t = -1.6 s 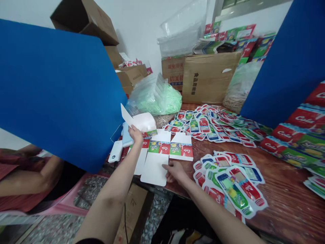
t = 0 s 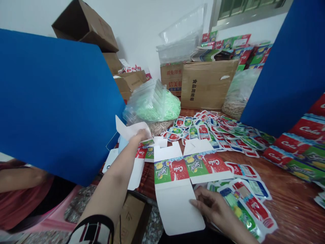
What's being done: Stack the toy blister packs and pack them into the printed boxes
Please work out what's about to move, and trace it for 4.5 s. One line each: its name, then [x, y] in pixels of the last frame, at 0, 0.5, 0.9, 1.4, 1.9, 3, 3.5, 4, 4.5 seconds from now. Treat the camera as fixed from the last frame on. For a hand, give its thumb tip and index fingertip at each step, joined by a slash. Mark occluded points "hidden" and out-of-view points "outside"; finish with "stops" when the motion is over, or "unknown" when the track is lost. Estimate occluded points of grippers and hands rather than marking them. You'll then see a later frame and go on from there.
Cola and Sprite printed box: [185, 171] [188, 170] [184, 191] [176, 209] [178, 208] [168, 217] [176, 217] [172, 215] [174, 218]
left hand: [151, 129]/[149, 127] [162, 153]/[157, 144] [165, 183]/[163, 168] [166, 239]/[164, 198] [169, 196]/[158, 195] [147, 222]/[138, 214] [156, 238]/[157, 212] [165, 226]/[163, 203] [158, 215]/[161, 202]
right hand: [192, 200]/[197, 207] [195, 200]/[199, 207] [207, 178]/[208, 174] [209, 206]/[208, 217] [205, 202]/[197, 195] [192, 216]/[195, 216] [201, 219]/[195, 200] [187, 217]/[183, 209] [177, 200]/[175, 180]

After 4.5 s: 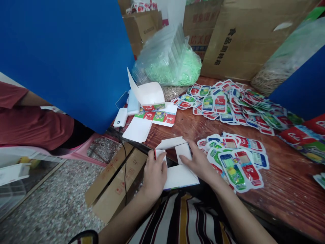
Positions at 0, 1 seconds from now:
Cola and Sprite printed box: [177, 165] [178, 184]
left hand: [163, 162]/[166, 153] [161, 169]/[155, 156]
right hand: [182, 154]/[182, 139] [178, 177]/[170, 165]

